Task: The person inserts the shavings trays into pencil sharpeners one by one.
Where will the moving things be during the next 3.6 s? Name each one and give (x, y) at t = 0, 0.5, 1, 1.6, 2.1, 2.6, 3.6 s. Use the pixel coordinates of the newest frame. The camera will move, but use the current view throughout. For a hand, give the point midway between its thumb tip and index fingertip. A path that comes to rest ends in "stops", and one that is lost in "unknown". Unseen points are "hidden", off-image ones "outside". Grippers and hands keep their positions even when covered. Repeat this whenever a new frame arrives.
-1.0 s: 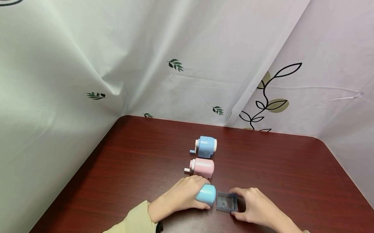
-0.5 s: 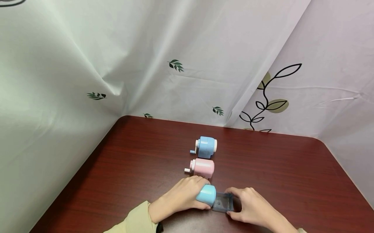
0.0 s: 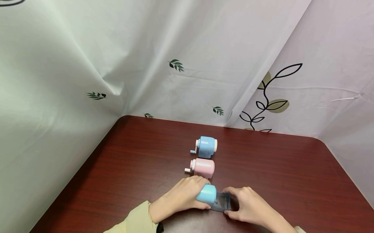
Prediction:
right hand: (222, 207) (217, 205) (214, 204) (213, 205) (211, 204) (210, 204) (206, 203)

